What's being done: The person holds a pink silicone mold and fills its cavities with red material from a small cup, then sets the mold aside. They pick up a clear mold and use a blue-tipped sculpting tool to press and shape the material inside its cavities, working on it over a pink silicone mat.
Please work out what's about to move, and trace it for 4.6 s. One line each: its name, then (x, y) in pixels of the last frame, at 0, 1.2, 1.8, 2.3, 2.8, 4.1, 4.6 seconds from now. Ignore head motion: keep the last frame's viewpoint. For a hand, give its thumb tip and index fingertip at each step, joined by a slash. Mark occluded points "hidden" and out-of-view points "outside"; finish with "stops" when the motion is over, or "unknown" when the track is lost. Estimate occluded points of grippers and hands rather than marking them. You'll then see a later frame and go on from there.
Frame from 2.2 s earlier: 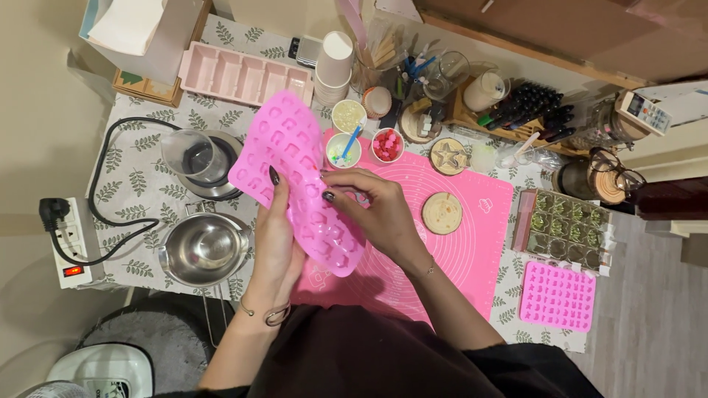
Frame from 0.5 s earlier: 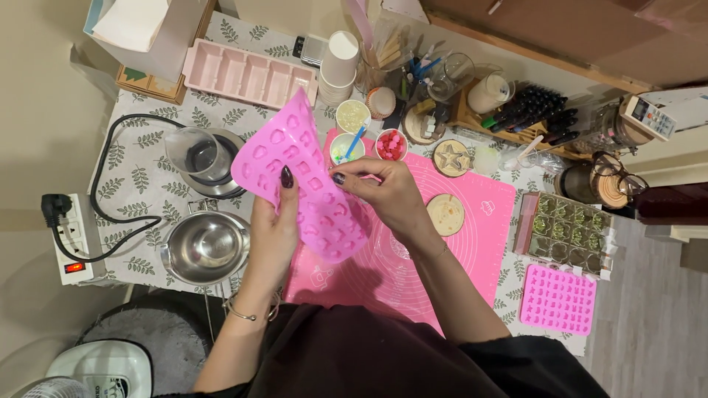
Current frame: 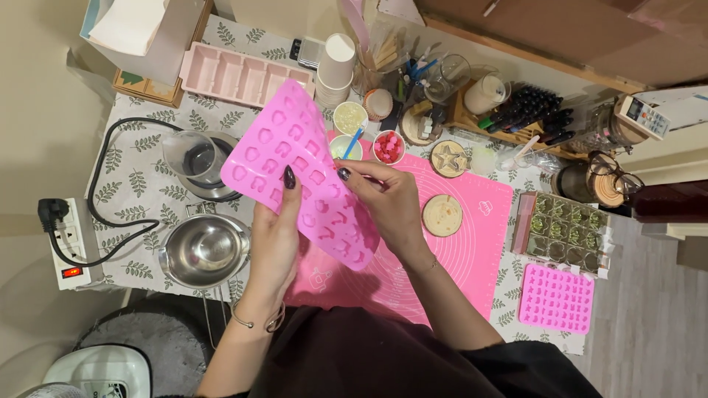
pink silicone mold with assorted shapes: (299, 175) (282, 156) (279, 156) (277, 158) (400, 254) (476, 261) (483, 261)
left hand: (294, 182)/(300, 161) (267, 172)/(274, 151) (234, 169)/(262, 148) (229, 172)/(253, 145) (362, 238)/(362, 225) (428, 225)/(424, 222) (437, 225)/(430, 215)
right hand: (348, 176)/(338, 162) (364, 140)/(355, 141) (343, 154)/(346, 148) (351, 159)/(347, 149) (428, 210)/(397, 206) (472, 278)/(467, 275) (488, 289)/(485, 286)

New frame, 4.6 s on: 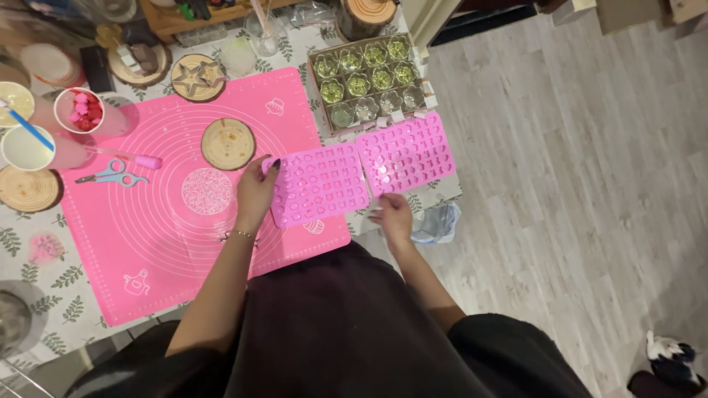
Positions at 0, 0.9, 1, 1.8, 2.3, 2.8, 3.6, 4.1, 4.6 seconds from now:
pink silicone mold with assorted shapes: (319, 184) (347, 196) (358, 205) (454, 130) (454, 179) (297, 208) stops
pink silicone mold with letter cavities: (405, 154) (459, 183) (471, 192) (517, 206) (557, 210) (382, 189) (240, 255) (261, 212) (261, 212)
clear plastic measuring cup: outside outside outside outside outside outside outside outside (56, 184)
left hand: (276, 166)/(269, 159) (310, 202)/(309, 189) (323, 204)/(321, 193) (391, 131)/(397, 105) (384, 188)/(388, 172) (314, 190)/(322, 193) (166, 265)/(180, 259) outside outside
right hand: (380, 198)/(380, 196) (463, 190)/(461, 181) (472, 193)/(471, 183) (502, 217)/(501, 206) (532, 224)/(538, 211) (413, 197)/(408, 181) (280, 235)/(285, 219) (39, 246)/(24, 208) outside

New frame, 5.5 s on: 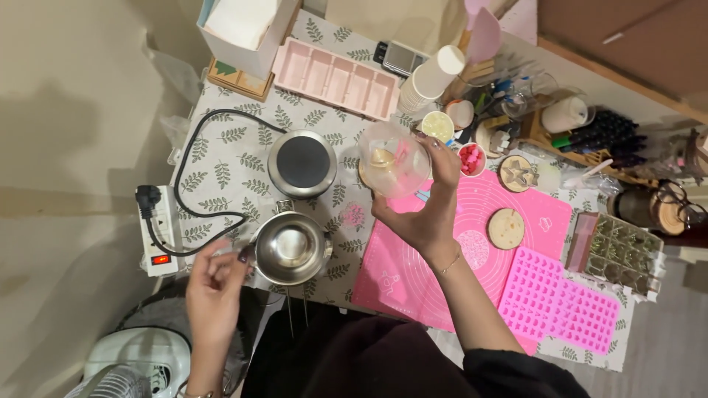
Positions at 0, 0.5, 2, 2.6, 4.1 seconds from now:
clear plastic measuring cup: (394, 161) (394, 142) (379, 160) stops
steel melting pot with wire handle: (290, 248) (290, 248) (297, 150) stops
clear heart-shaped mold with pink specks: (353, 216) (353, 216) (351, 216) (349, 221) outside
left hand: (240, 261)/(227, 244) (300, 313)/(303, 308) (263, 189)/(284, 224) (232, 214)/(224, 202) (604, 349)/(599, 316)
right hand: (379, 189)/(429, 145) (376, 159)/(422, 121) (343, 224)/(361, 200) (362, 213)/(354, 209) (649, 349)/(641, 327)

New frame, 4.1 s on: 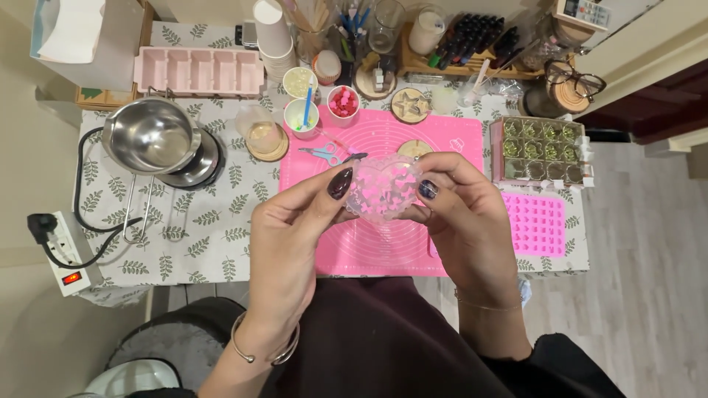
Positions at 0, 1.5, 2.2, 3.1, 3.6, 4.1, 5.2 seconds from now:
clear heart-shaped mold with pink specks: (383, 188) (381, 206) (362, 185) (352, 196) (328, 196) (280, 170) (250, 124)
blue sculpting tool with white tips: (308, 107) (308, 107) (308, 107) (308, 107) (308, 107) (317, 125) (332, 137)
paper cup with green and blue scraps: (301, 116) (301, 116) (301, 116) (301, 116) (301, 116) (301, 116) (305, 130)
left hand: (337, 185)/(354, 164) (335, 205)/(327, 163) (333, 170)/(331, 137) (333, 180)/(338, 150) (310, 186)/(326, 173) (240, 165)/(270, 149) (221, 122)/(251, 109)
right hand: (428, 185)/(416, 168) (432, 202)/(434, 169) (401, 172)/(379, 165) (385, 178)/(367, 174) (353, 183)/(343, 180) (316, 112)/(326, 103) (325, 137)/(331, 136)

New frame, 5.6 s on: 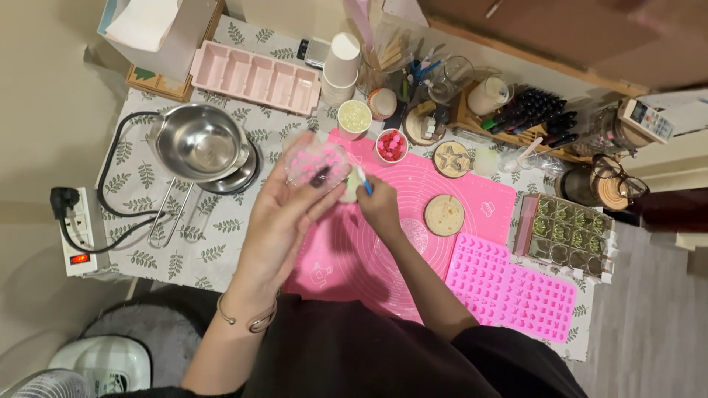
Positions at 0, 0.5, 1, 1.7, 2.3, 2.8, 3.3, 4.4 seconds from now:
clear heart-shaped mold with pink specks: (316, 164) (331, 222) (325, 243) (329, 253) (337, 250) (341, 251) (339, 257) (307, 243)
blue sculpting tool with white tips: (367, 186) (404, 230) (437, 273) (445, 333) (451, 324) (453, 311) (452, 313) (407, 231)
paper cup with green and blue scraps: (351, 184) (358, 240) stops
left hand: (313, 182)/(310, 140) (348, 248)/(329, 195) (345, 261)/(328, 214) (352, 270)/(332, 219) (359, 267)/(338, 221) (358, 259)/(336, 221) (364, 276)/(343, 223) (329, 256)/(301, 212)
right hand: (361, 186)/(360, 180) (409, 201)/(394, 192) (429, 235)/(428, 231) (392, 266)/(389, 255) (395, 261)/(391, 253) (393, 255)/(390, 248) (399, 257)/(395, 251) (387, 214)/(381, 218)

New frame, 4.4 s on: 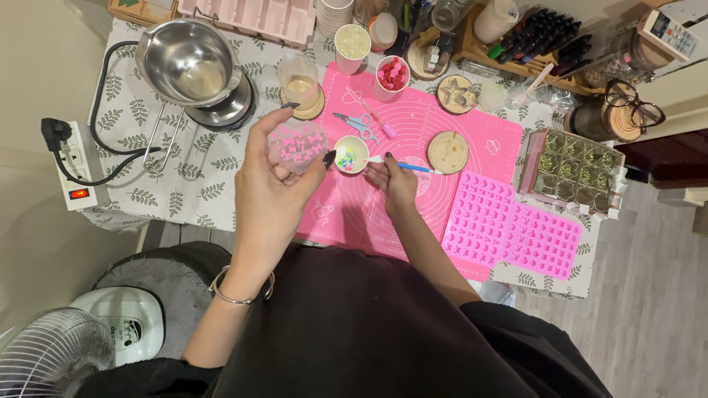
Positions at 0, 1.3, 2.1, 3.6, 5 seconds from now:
clear heart-shaped mold with pink specks: (299, 146) (325, 156) (336, 158) (337, 173) (325, 159)
blue sculpting tool with white tips: (407, 166) (435, 172) (439, 161) (399, 175) (418, 176)
left hand: (323, 160)/(292, 112) (343, 175)/(325, 123) (355, 180)/(338, 125) (349, 188)/(337, 163) (343, 175)/(329, 133)
right hand: (388, 156)/(381, 161) (382, 167)/(383, 155) (391, 160)/(394, 152) (377, 169)/(371, 166) (376, 173)/(378, 167)

